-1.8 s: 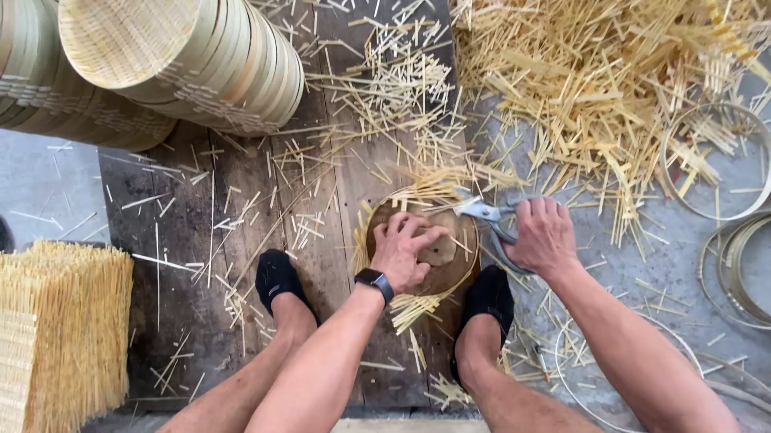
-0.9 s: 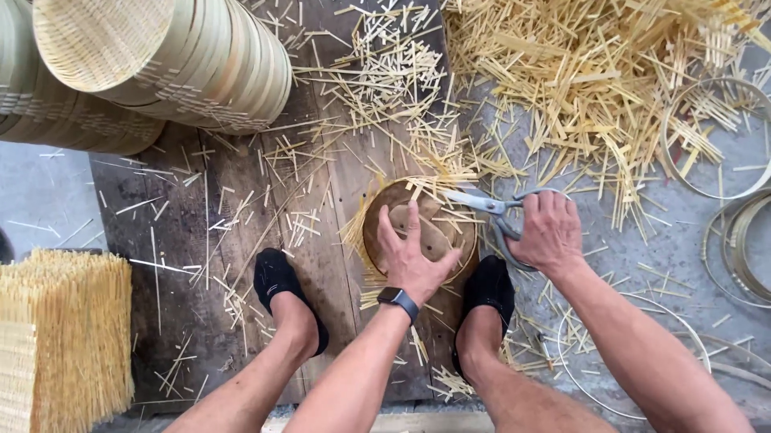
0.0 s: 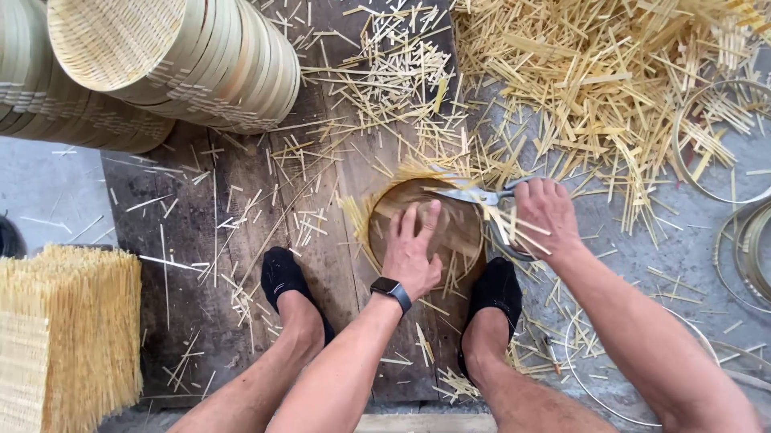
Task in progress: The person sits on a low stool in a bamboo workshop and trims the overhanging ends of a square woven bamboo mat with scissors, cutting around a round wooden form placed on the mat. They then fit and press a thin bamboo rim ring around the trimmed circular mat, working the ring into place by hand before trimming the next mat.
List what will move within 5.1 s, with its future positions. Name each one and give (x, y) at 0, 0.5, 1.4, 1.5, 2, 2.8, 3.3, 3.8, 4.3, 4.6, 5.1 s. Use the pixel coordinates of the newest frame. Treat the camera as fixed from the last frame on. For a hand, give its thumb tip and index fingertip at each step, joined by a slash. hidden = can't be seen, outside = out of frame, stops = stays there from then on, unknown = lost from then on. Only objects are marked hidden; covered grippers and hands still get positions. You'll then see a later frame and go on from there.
large metal scissors: (492, 198) (488, 197) (493, 199) (504, 203) (510, 202) (576, 177) stops
round wooden form: (425, 233) (429, 235) (428, 234) (426, 235) (428, 234) (435, 239) (445, 240) (440, 240) (436, 225) (427, 225) (488, 247)
round woven bamboo tray: (424, 231) (429, 234) (429, 233) (427, 235) (428, 234) (437, 238) (447, 240) (441, 240) (437, 225) (428, 226) (439, 221)
left hand: (432, 256)/(437, 201) (427, 262)/(440, 205) (450, 268)/(455, 239) (454, 264)/(452, 224) (441, 263)/(447, 241) (411, 179)/(399, 175) (440, 184)/(431, 184) (391, 223)/(386, 221) (404, 256)/(411, 255) (390, 253)/(396, 254) (399, 221)/(406, 207)
right hand: (517, 205)/(527, 196) (508, 208)/(524, 197) (520, 209)/(533, 202) (537, 210)/(548, 212) (530, 225)/(545, 208) (531, 225)/(548, 211) (490, 227)/(492, 230) (491, 245)/(496, 243) (485, 250)/(482, 251) (481, 242)/(503, 225) (529, 242)/(493, 240)

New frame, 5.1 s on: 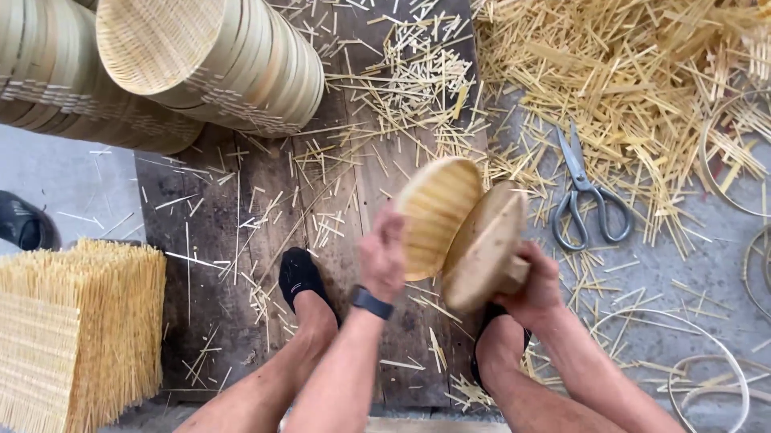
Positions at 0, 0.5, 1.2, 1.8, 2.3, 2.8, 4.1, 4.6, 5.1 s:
round wooden form: (485, 248) (520, 252) (387, 267) (410, 254) (380, 243) (414, 233) (395, 237) (401, 240) (393, 244)
round woven bamboo tray: (436, 218) (387, 224) (74, 18) (80, 72) stops
square woven bamboo mat: (34, 361) (34, 361) (34, 361) (34, 361) (34, 361) outside outside (20, 311) (66, 293)
bunch of woven bamboo mats: hidden hidden hidden hidden (15, 381) (15, 381) (87, 318) (109, 277) (140, 261)
left hand: (398, 219)/(405, 207) (443, 251)/(418, 217) (143, 68)/(166, 53) (161, 104)/(126, 72) (112, 369)/(16, 365) (100, 369)/(36, 366) (190, 314)/(113, 284) (145, 320)/(130, 275) (189, 306)/(152, 274)
right hand: (525, 243)/(491, 241) (575, 253)/(538, 234) (516, 235)/(466, 242) (482, 255)/(470, 253) (462, 245)/(457, 248) (488, 238)/(475, 238) (473, 242)/(460, 253) stops

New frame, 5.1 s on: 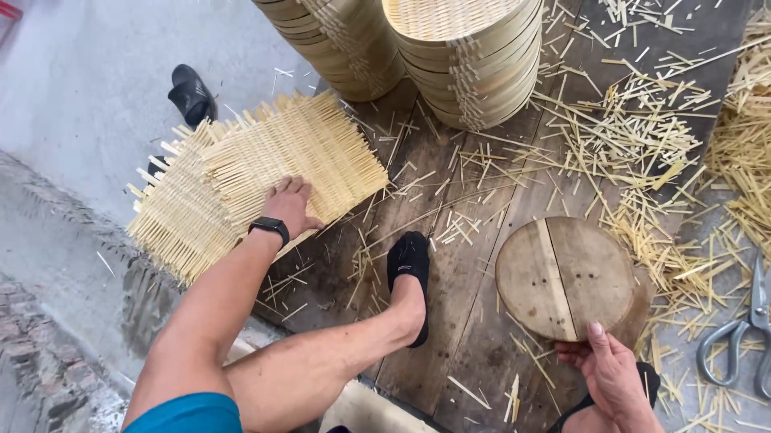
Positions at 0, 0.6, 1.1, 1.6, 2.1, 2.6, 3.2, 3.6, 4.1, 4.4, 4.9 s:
round wooden form: (565, 279) (560, 278) (569, 283) (584, 323) hidden hidden hidden hidden hidden hidden hidden
square woven bamboo mat: (293, 162) (291, 137) (292, 137) (497, 239) (552, 271) (550, 268) (550, 261) stops
bunch of woven bamboo mats: (295, 168) (310, 175) stops
thin bamboo rim ring: outside outside outside outside outside outside outside outside outside (600, 369) (555, 376)
left hand: (323, 225)/(312, 184) (291, 156)/(296, 150) (295, 160)/(298, 155) (466, 280)/(494, 251) (491, 241)/(461, 196) (510, 259)/(512, 198) (535, 323)/(576, 285) (538, 317)/(581, 277) (627, 188)/(647, 211) (540, 223)/(563, 236) (540, 251)/(523, 270)
right hand: (595, 327)/(572, 328) (607, 331)/(586, 331) (597, 339)/(576, 340) (687, 344)/(636, 323) (618, 299)/(624, 287) (614, 293)/(620, 285) outside outside outside outside (686, 305)/(674, 341)

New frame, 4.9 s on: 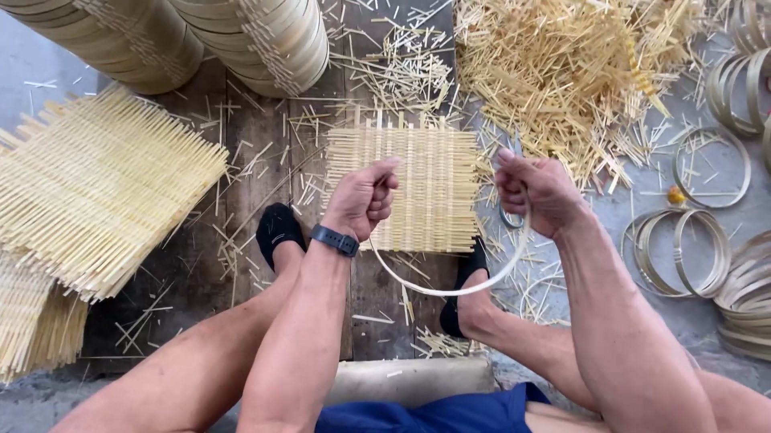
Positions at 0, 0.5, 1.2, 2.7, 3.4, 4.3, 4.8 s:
large metal scissors: (512, 209) (512, 209) (512, 209) (512, 209) (512, 209) (512, 209) (553, 179)
square woven bamboo mat: (404, 186) (404, 186) (404, 186) (421, 187) (415, 203) (422, 175) (425, 187)
thin bamboo rim ring: (448, 229) (414, 186) (410, 192) (418, 197) (416, 201) (416, 177) (425, 186)
left hand: (394, 161)/(387, 184) (352, 147)/(361, 159) (357, 184)/(352, 179) (411, 148)/(414, 142) (410, 140)/(402, 154) (402, 225)/(415, 209) (446, 225)/(441, 180)
right hand: (503, 154)/(506, 184) (478, 178)/(479, 169) (461, 188)/(466, 181) (387, 248)/(389, 203) (426, 147)/(425, 151) (551, 206)/(554, 202) (526, 239)/(537, 236)

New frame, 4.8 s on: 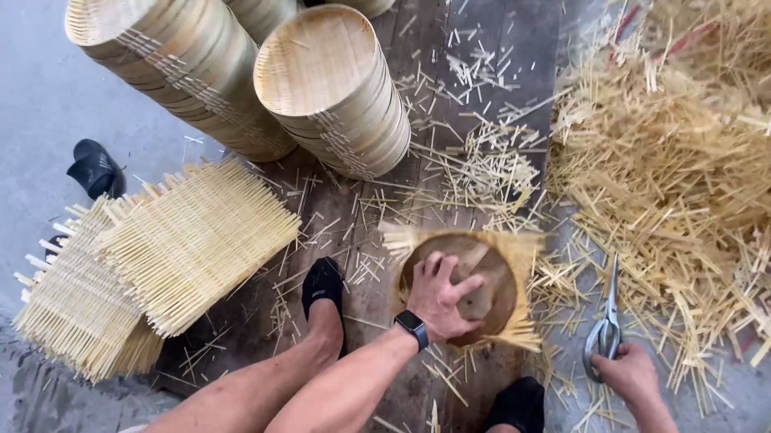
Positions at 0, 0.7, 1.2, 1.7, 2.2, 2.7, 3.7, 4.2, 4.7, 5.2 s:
large metal scissors: (610, 320) (575, 355) (575, 327) (571, 322) (559, 306) (560, 308) (563, 312) (563, 313) (561, 311) (569, 306)
round wooden form: (459, 286) (478, 287) (479, 283) (483, 290) (486, 304) (485, 313) (475, 304) (474, 305) (479, 319) (473, 308)
square woven bamboo mat: (463, 286) (478, 281) (480, 278) (480, 286) (482, 301) (484, 307) (475, 299) (477, 302) (481, 317) (474, 308)
thin bamboo rim ring: (459, 287) (478, 288) (479, 284) (483, 290) (486, 304) (485, 313) (475, 304) (474, 305) (479, 319) (473, 308)
left hand: (475, 333)/(478, 285) (510, 311)/(488, 265) (505, 300)/(486, 260) (503, 309)/(490, 268) (498, 330)/(498, 287) (481, 342)/(500, 307) (486, 345)/(492, 284) (476, 328)/(487, 271) (468, 335)/(510, 295) (499, 337)/(497, 302)
right hand: (595, 365)/(612, 365) (554, 380)/(585, 366) (565, 353)/(587, 359) (569, 340)/(593, 340) (565, 329)/(600, 325) (559, 328)/(589, 322) (579, 325)/(586, 331) (565, 331)/(584, 329) (553, 329)/(587, 320) (560, 331)/(595, 320)

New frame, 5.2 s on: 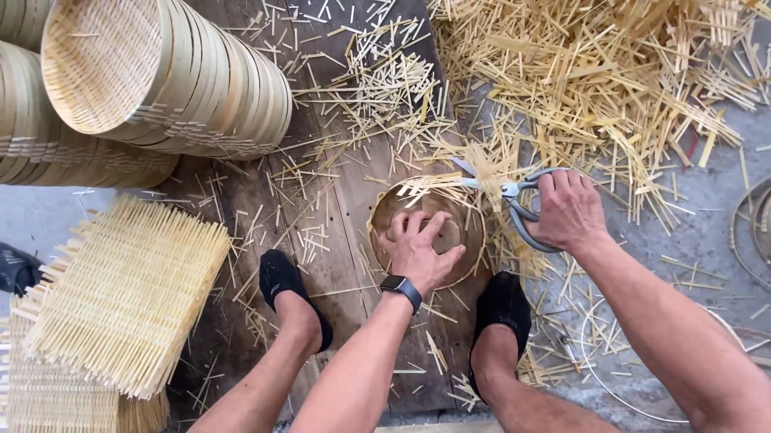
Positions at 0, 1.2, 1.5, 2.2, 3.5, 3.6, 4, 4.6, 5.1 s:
large metal scissors: (510, 190) (495, 195) (489, 199) (493, 195) (596, 125) (593, 135) (562, 171) stops
round wooden form: (426, 233) (428, 235) (424, 237) (423, 237) (428, 242) (428, 242) (453, 245) (449, 245) (452, 258)
square woven bamboo mat: (426, 233) (428, 235) (424, 237) (423, 237) (428, 242) (428, 242) (453, 245) (449, 245) (452, 258)
thin bamboo rim ring: (426, 233) (428, 235) (424, 237) (423, 237) (428, 242) (428, 242) (453, 245) (449, 245) (452, 258)
left hand: (460, 250)/(445, 218) (455, 264)/(455, 242) (451, 268)/(449, 251) (435, 260)/(432, 201) (415, 230)/(384, 195) (398, 208)/(378, 190) (447, 184)/(437, 190) (386, 220)/(384, 229) (401, 248)/(394, 246)
right hand: (519, 214)/(549, 186) (520, 213)/(533, 186) (509, 217)/(540, 187) (533, 207)/(538, 199) (594, 168)/(615, 166) (604, 164)/(618, 165) (490, 217)/(497, 207) (501, 243)/(504, 238) (507, 251)/(505, 248)

